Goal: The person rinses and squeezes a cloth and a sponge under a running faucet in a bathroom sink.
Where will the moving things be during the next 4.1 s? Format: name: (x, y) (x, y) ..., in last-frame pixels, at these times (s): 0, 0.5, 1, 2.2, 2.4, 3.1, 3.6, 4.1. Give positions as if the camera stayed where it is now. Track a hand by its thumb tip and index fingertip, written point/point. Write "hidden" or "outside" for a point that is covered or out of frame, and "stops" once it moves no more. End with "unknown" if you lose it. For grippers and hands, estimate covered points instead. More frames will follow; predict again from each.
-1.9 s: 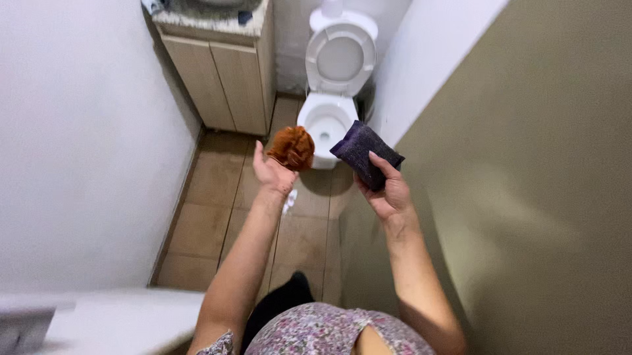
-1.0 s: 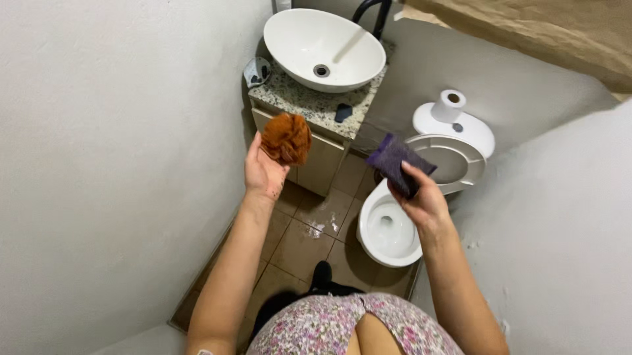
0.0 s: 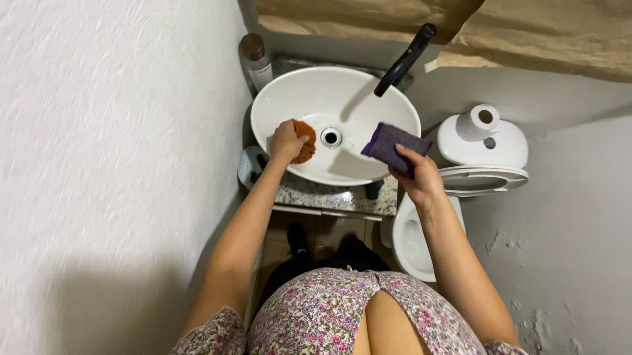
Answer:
orange cloth: (302, 141) (279, 106) stops
purple sponge: (396, 149) (374, 133) (357, 113) (364, 115) (372, 107) (340, 106) (329, 105) (344, 99)
black faucet lever: (424, 41) (424, 41) (416, 36) (409, 40) stops
left hand: (308, 138)/(295, 128) (360, 113)/(351, 131) (350, 96)/(351, 103) (359, 78)/(357, 87) (360, 81)/(357, 90) (343, 85)/(336, 98) (319, 82)/(311, 89) (330, 94)/(332, 109)
right hand: (402, 148)/(401, 142) (381, 126)/(377, 129) (403, 25)/(405, 56) (382, 80)/(384, 84) (360, 96)/(357, 88) (335, 124)/(350, 82) (331, 113)/(335, 102) (335, 98)/(350, 110)

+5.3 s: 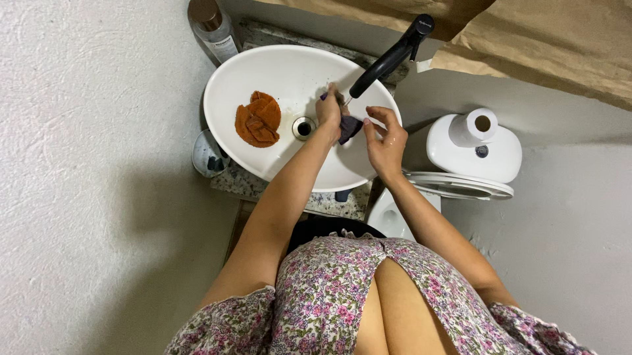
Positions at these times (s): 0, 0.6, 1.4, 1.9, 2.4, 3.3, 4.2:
purple sponge: (346, 125) (344, 105) (338, 88) (335, 102) (337, 103) (343, 111) (355, 102)
left hand: (332, 85)/(341, 98) (343, 68)/(347, 90) (342, 73)/(351, 85) (309, 67)/(346, 86) (300, 99)/(282, 97) (346, 89)/(341, 89) (349, 76)/(354, 88)
right hand: (366, 120)/(370, 109) (350, 83)/(325, 95) (352, 85)/(346, 105) (328, 112)/(334, 97) (347, 77)/(338, 95) (363, 93)/(344, 97) (347, 107)/(350, 121)

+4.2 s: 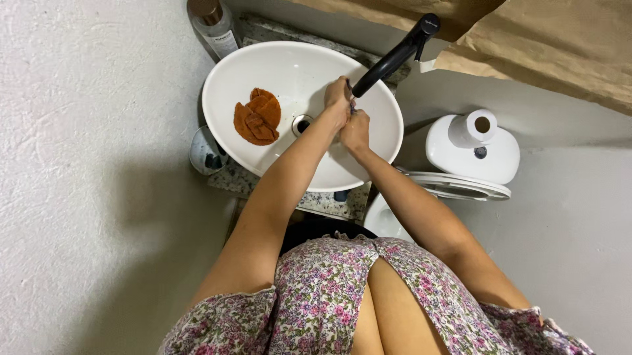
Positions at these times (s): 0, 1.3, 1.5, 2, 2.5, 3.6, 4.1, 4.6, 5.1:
orange cloth: (257, 117) (257, 117) (266, 116) (330, 112) (346, 108) (323, 105) (339, 111) (342, 117) (349, 114)
purple sponge: (352, 104) (348, 98) (349, 99) (359, 117) (313, 154) (292, 123) stops
left hand: (346, 77)/(350, 89) (280, 128)/(259, 97) (267, 124)/(255, 104) (333, 95)/(323, 92) (355, 108)/(342, 96) (312, 74)/(313, 91) (332, 100)/(319, 114) (341, 86)/(349, 91) (360, 79)/(353, 95)
right hand: (342, 108)/(346, 122) (353, 72)/(355, 94) (358, 76)/(354, 93) (369, 83)/(363, 108) (300, 160)/(304, 150) (364, 114)/(358, 112) (351, 90)/(341, 91) (355, 88)/(342, 93) (365, 89)/(345, 90)

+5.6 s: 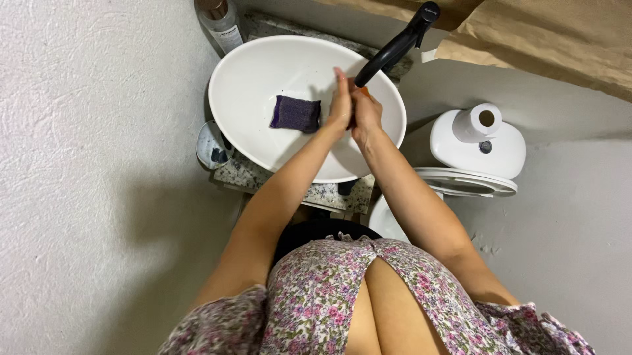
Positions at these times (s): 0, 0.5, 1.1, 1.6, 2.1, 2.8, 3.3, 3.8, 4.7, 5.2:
orange cloth: (357, 99) (346, 109) (345, 108) (346, 95) (347, 101) (349, 109) (343, 103) (346, 105) stops
left hand: (336, 70)/(353, 78) (349, 106)/(344, 96) (344, 82)/(340, 85) (339, 67)/(349, 81) (344, 73)/(350, 89) (357, 117)/(355, 66) (348, 101)/(355, 111) (344, 106)/(340, 92) (362, 80)/(358, 88) (359, 83)/(360, 81)
right hand: (356, 82)/(349, 88) (364, 100)/(353, 85) (365, 86)/(355, 98) (355, 82)/(342, 83) (358, 88)/(345, 85) (356, 85)/(339, 89) (360, 67)/(353, 91) (357, 98)/(355, 96) (431, 65)/(413, 67) (404, 50)/(398, 65)

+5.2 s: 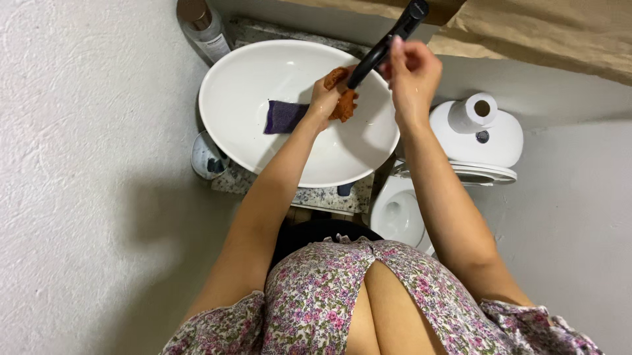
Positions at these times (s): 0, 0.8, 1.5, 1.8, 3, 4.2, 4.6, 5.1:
orange cloth: (343, 97) (337, 116) (347, 125) (352, 119) (352, 122) (371, 121) (361, 125) (328, 116)
black faucet lever: (409, 30) (420, 17) hidden hidden hidden hidden hidden hidden
left hand: (353, 78)/(354, 75) (304, 92)/(344, 103) (324, 106)/(337, 122) (334, 107)/(348, 130) (342, 101)/(346, 114) (344, 102)/(328, 126) (360, 98)/(347, 122) (307, 87)/(312, 97)
right hand: (395, 42)/(391, 58) (320, 112)/(327, 103) (352, 100)/(349, 114) (361, 99)/(356, 110) (363, 117)/(350, 138) (402, 102)/(387, 92) (378, 119)/(386, 108) (369, 172)/(381, 163)

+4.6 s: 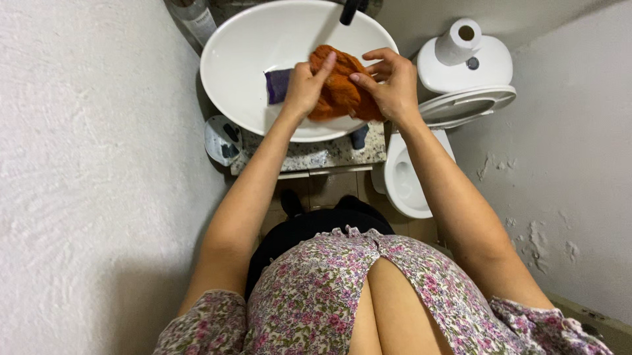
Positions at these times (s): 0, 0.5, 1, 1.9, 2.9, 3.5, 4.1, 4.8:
orange cloth: (341, 87) (305, 84) (295, 72) (302, 93) (321, 98) (303, 95) (297, 96) (307, 110)
dark blue soap bar: (358, 137) (358, 137) (349, 114) (356, 73) hidden (317, 91) (343, 84) (344, 93)
left hand: (335, 57)/(326, 86) (276, 56)/(285, 66) (265, 57)/(276, 57) (302, 61)/(291, 91) (312, 78)/(294, 71) (277, 71)/(297, 67) (280, 89)/(299, 82) (295, 94)/(309, 97)
right hand: (356, 76)/(363, 62) (359, 135)/(370, 123) (344, 126)/(336, 103) (334, 73)/(338, 60) (332, 76)/(307, 76) (302, 95)/(304, 70) (355, 65)/(328, 68) (323, 67)/(303, 71)

